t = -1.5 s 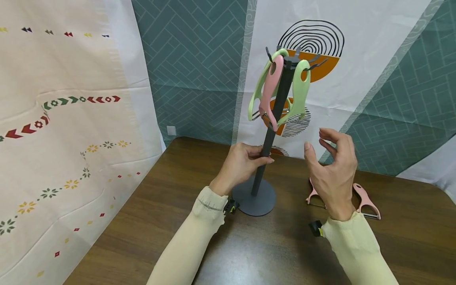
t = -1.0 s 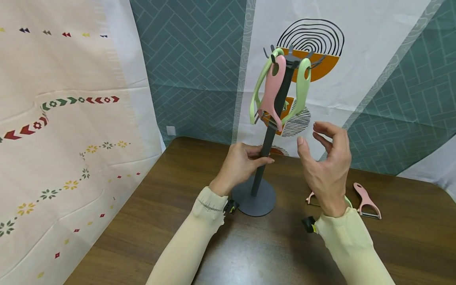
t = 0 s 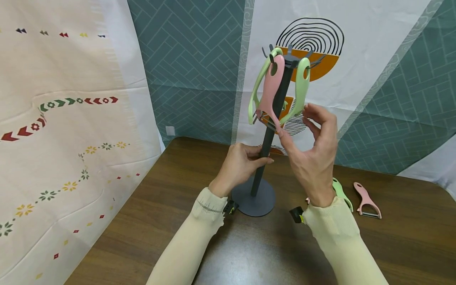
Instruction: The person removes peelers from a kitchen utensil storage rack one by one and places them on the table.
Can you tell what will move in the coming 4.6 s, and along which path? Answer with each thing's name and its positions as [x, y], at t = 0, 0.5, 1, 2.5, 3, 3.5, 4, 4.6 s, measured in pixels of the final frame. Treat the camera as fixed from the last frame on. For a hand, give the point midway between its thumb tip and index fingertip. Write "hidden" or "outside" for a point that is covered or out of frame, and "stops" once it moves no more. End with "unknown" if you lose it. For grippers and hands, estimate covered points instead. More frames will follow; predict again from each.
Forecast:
green Y-shaped peeler: [301, 91] [299, 91] [298, 91] [312, 89] [323, 97] [334, 115] [344, 124] [349, 129]
right hand: [293, 117] [287, 114] [282, 115] [295, 113] [304, 118] [318, 132] [328, 140] [335, 145]

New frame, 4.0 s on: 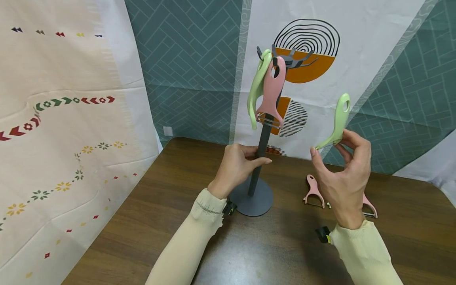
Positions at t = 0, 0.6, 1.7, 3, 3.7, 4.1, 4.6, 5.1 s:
green Y-shaped peeler: [340, 124] [345, 129] [356, 139] [375, 148] [379, 152] [381, 155] [382, 159] [384, 164]
right hand: [324, 140] [331, 145] [342, 154] [361, 162] [366, 167] [369, 170] [370, 172] [374, 177]

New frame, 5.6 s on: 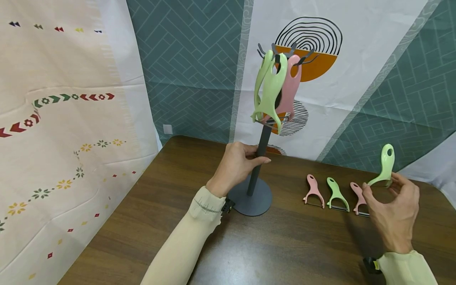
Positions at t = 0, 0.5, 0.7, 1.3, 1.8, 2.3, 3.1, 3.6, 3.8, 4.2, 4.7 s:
green Y-shaped peeler: [386, 167] [387, 169] [388, 170] [389, 174] [393, 176] [397, 178] [393, 185] [392, 188] [390, 191] [387, 193] [385, 196]
right hand: [377, 179] [379, 182] [380, 182] [383, 187] [387, 190] [391, 193] [390, 199] [390, 201] [389, 202] [387, 203] [387, 205]

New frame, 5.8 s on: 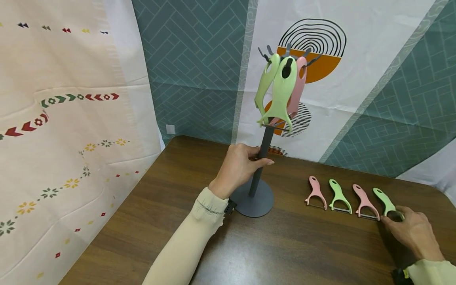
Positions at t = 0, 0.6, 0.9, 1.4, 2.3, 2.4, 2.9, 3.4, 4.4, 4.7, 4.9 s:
right hand: [391, 212] [391, 211] [394, 210] [399, 202] [363, 169] [362, 167] [354, 161] [340, 154] [309, 137] [303, 133] [296, 131]

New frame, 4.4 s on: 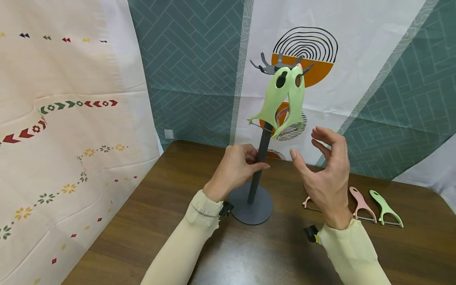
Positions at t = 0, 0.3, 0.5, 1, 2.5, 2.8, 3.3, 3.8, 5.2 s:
green Y-shaped peeler: [296, 100] [296, 100] [296, 100] [296, 99] [311, 97] [316, 104] [324, 113] [328, 124] [333, 156]
right hand: [303, 141] [297, 137] [290, 135] [283, 125] [295, 123] [301, 128] [310, 137] [314, 147] [323, 175]

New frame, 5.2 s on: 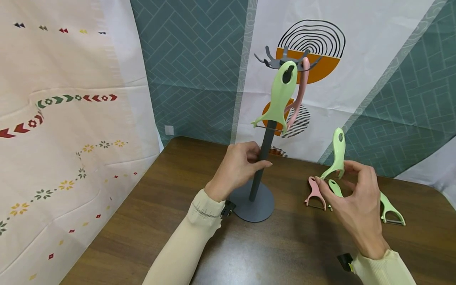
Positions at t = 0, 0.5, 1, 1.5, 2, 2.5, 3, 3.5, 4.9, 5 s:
green Y-shaped peeler: [338, 154] [340, 166] [336, 176] [334, 184] [327, 194] [325, 206] [326, 214] [326, 221] [327, 229] [328, 230]
right hand: [328, 173] [333, 182] [328, 189] [329, 194] [322, 209] [321, 219] [321, 225] [322, 233] [323, 242] [323, 243]

